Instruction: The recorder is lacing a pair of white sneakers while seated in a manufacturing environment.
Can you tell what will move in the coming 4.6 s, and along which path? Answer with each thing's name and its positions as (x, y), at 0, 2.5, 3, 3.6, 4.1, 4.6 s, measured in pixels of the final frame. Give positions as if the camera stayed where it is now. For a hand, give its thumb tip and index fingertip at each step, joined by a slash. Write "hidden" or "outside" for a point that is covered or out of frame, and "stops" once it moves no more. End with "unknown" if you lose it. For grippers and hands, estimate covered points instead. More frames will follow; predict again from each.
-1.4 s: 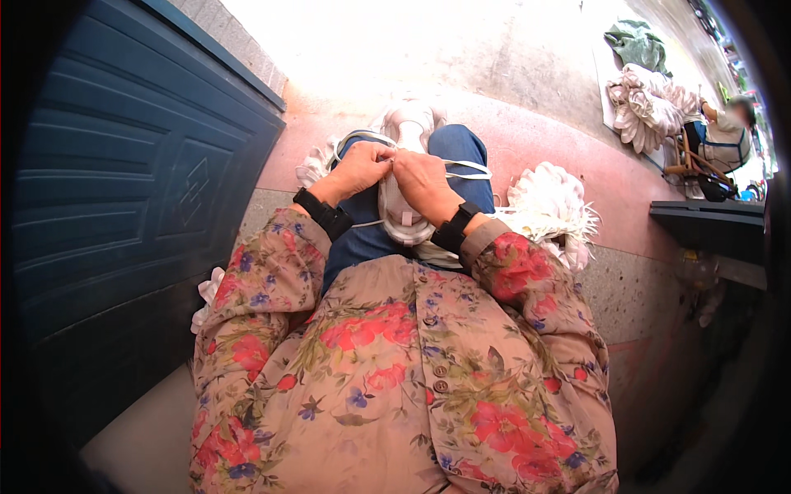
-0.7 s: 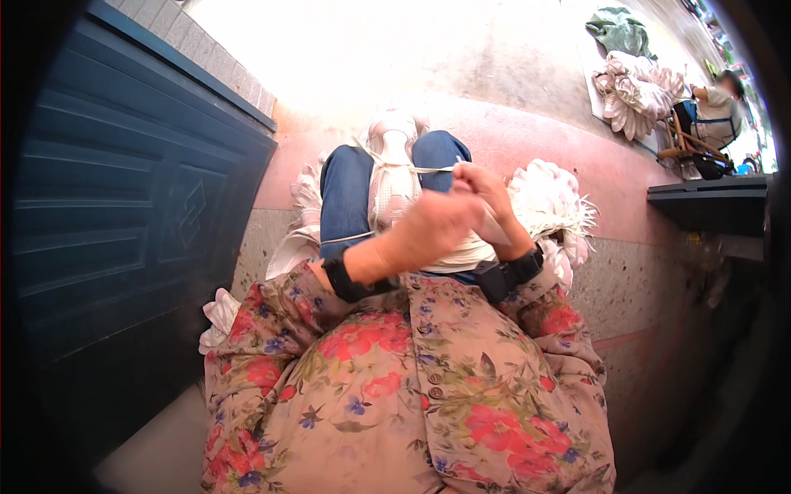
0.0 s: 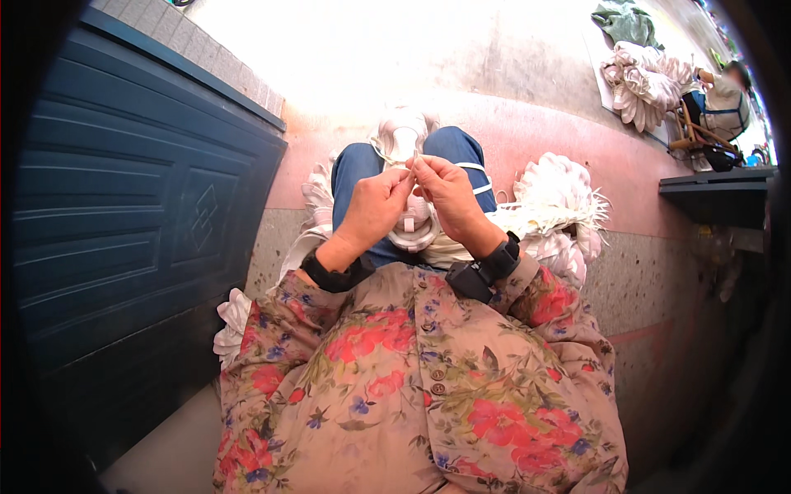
white shoelace: (412, 167) (477, 141) (430, 132) (391, 165) (405, 167) (400, 168)
left hand: (406, 177)/(405, 177) (413, 150)/(417, 146) (393, 150)/(395, 146) (127, 193)/(125, 204) (370, 175)/(373, 179) (375, 179)/(376, 180)

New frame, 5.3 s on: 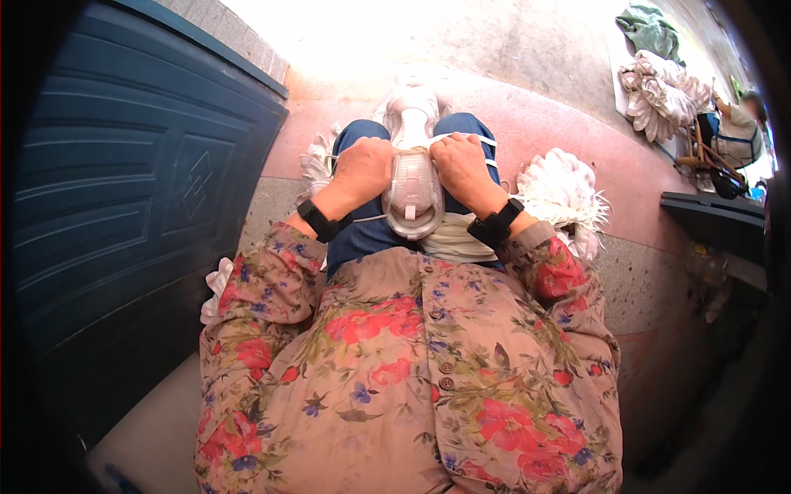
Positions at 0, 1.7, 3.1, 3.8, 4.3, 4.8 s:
white shoelace: (413, 149) (429, 145) (476, 155) (398, 143) (462, 131) (414, 152)
left hand: (391, 154)/(385, 158) (417, 159)/(413, 149) (394, 125)/(392, 122) (388, 129)/(389, 115) (390, 143)/(395, 135) (265, 79)/(267, 101)

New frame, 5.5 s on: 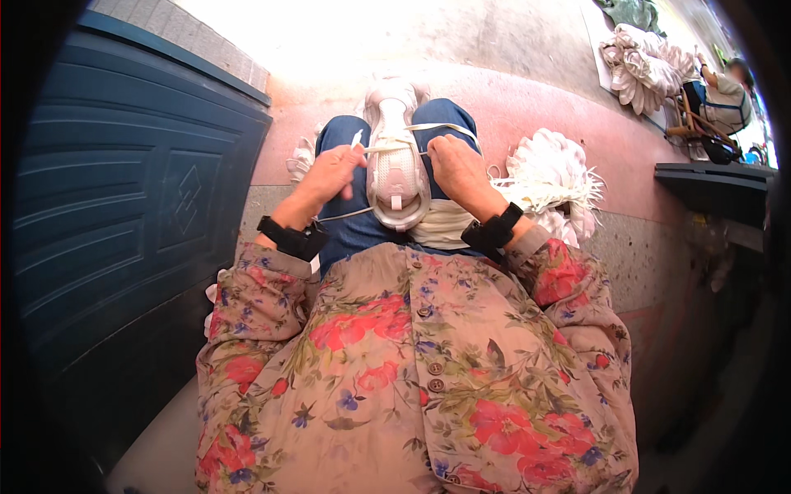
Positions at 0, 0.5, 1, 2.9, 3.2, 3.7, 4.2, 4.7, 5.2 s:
white shoelace: (395, 144) (393, 143) (391, 145) (405, 137) (401, 136) (454, 138) (389, 145) (390, 147) (450, 154)
left hand: (361, 153)/(362, 165) (367, 149)/(370, 153) (360, 161)/(359, 164) (399, 134)/(387, 133) (396, 132)/(391, 127) (398, 130)/(395, 121) (361, 144)/(358, 121) (364, 135)/(360, 123) (389, 147)/(390, 148)
right hand: (436, 151)/(436, 154) (427, 153)/(425, 152) (425, 152)/(431, 151) (415, 165)/(413, 160) (413, 164)/(412, 160) unknown

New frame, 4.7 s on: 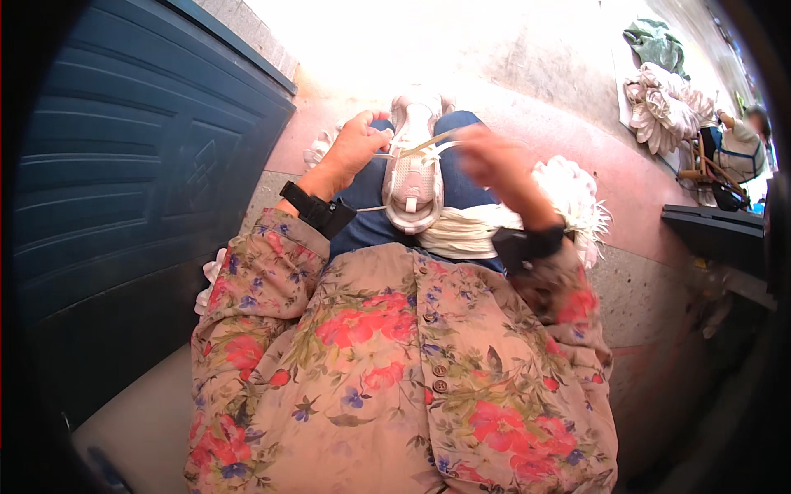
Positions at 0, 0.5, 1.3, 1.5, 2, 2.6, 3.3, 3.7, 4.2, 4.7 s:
white shoelace: (418, 149) (477, 166) (404, 154) (413, 152) (420, 154) (420, 154) (417, 154) (431, 151) (420, 151) (413, 151)
left hand: (394, 133)/(391, 120) (416, 149)/(416, 150) (220, 73)/(233, 75) (365, 126)/(369, 133) (408, 168)/(399, 172) (412, 164)/(411, 169) (408, 163)/(403, 163) (427, 99)/(431, 106) (306, 1)/outside (373, 119)/(378, 110)
right hand: (477, 144)/(474, 154) (725, 235)/(711, 253) (451, 161)/(455, 154) (447, 172)/(457, 180) (450, 174)/(458, 183) (436, 167)/(436, 149) (426, 164)/(429, 147) (492, 106)/(477, 113) (435, 167)/(435, 167) (427, 165)/(425, 165)

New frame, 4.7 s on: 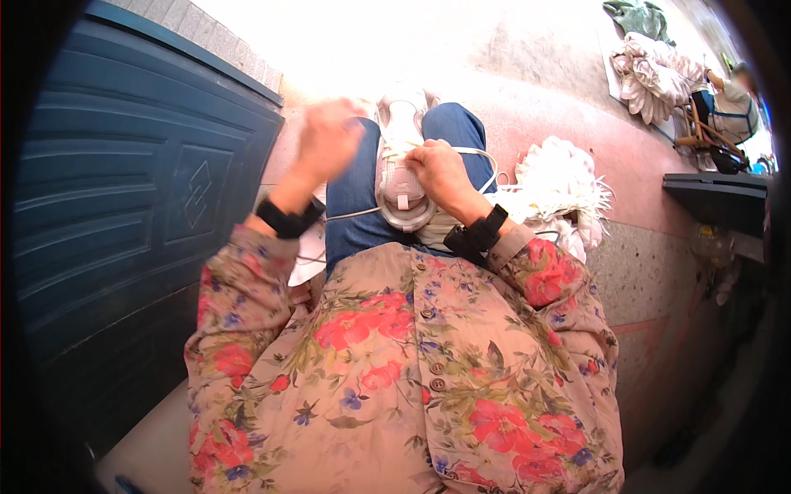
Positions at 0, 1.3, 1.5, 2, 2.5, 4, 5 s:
left hand: (355, 125)/(360, 115) (378, 166)/(380, 152) (318, 127)/(324, 124) (177, 145)/(176, 152) (332, 166)/(334, 157) (382, 172)/(377, 170) (419, 107)/(410, 91)
right hand: (415, 162)/(413, 163) (402, 158)/(398, 140) (415, 134)/(413, 115) (648, 131)/(641, 121) (467, 163)/(460, 163) (435, 172)/(441, 176) (429, 173)/(430, 171)

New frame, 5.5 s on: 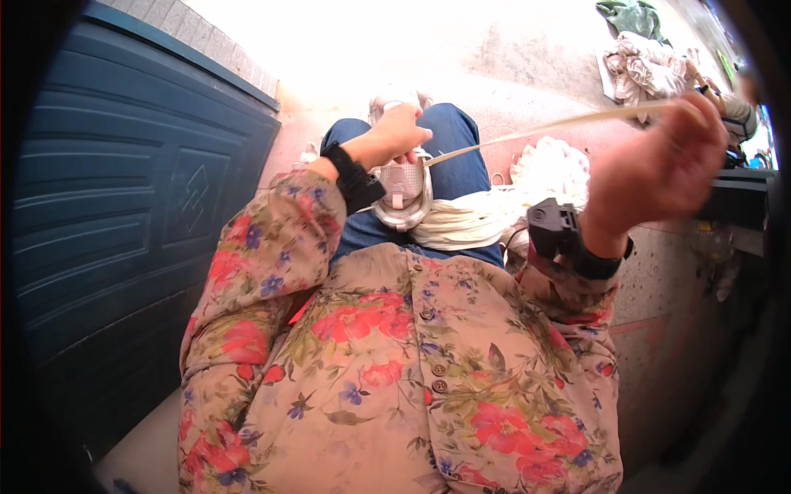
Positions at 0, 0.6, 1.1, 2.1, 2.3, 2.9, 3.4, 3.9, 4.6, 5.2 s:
white shoelace: (441, 157) (395, 152) (398, 150) (401, 131) (394, 152) stops
left hand: (426, 135)/(418, 124) (368, 152)/(374, 130) (371, 148)/(370, 131) (413, 156)/(425, 158) (307, 92)/(325, 96) (359, 174)/(364, 176) (364, 176)/(366, 184) (380, 181)/(375, 182) (382, 185)/(382, 185) (324, 137)/(319, 128)
right hand: (675, 95)/(674, 86) (400, 173)/(398, 183) (387, 175)/(389, 172) (524, 36)/(493, 30) (598, 61)/(592, 68) (445, 173)/(442, 175) (431, 177)/(431, 172) (431, 175)/(440, 175) (431, 179)/(431, 178) (433, 108)/(436, 90)

